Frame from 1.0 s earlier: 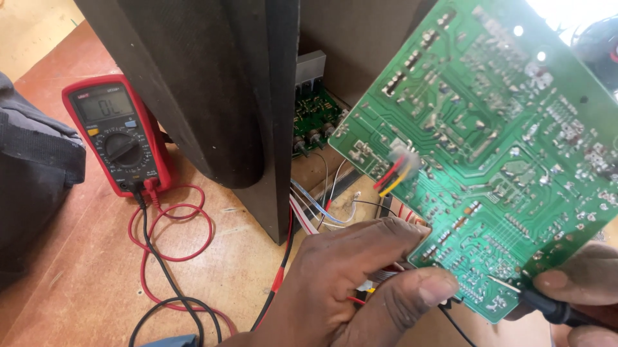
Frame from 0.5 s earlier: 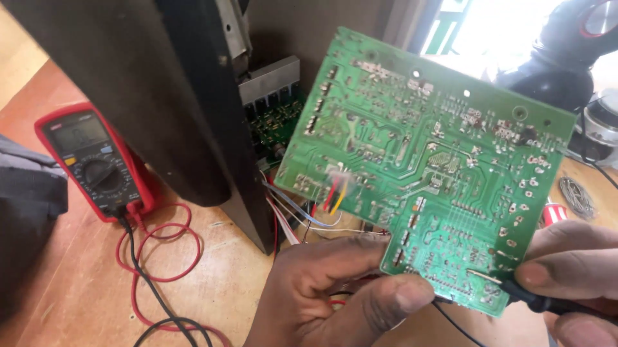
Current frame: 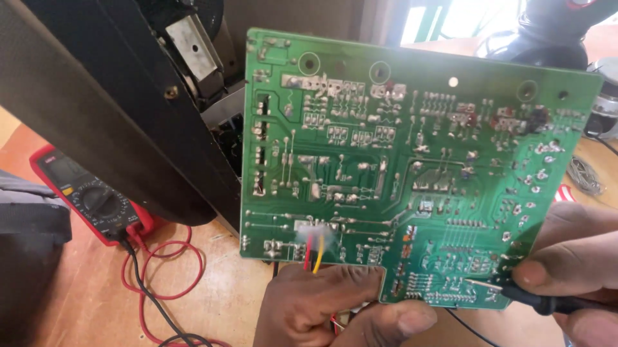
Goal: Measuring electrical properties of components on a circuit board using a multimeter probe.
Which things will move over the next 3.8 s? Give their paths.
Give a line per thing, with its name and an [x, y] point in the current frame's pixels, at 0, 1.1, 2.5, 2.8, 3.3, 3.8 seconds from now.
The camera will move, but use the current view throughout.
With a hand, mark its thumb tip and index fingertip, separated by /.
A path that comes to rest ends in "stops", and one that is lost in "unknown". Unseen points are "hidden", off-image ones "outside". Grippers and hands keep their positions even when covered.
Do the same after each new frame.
green circuit board: [410, 164] [390, 178] [385, 190] [391, 189] [389, 187] [392, 202]
black multimeter probe: [541, 304] [528, 301] [531, 306] [540, 313] [532, 308] [536, 313]
left hand: [430, 311]/[345, 327] [417, 303]/[419, 305] [427, 318]/[444, 293] [433, 319]/[436, 294] [435, 317]/[435, 296] [438, 329]/[440, 307]
right hand: [570, 299]/[524, 267] [552, 299]/[514, 269] [563, 314]/[515, 273] [577, 322]/[526, 281] [575, 323]/[521, 278] [559, 323]/[514, 284]

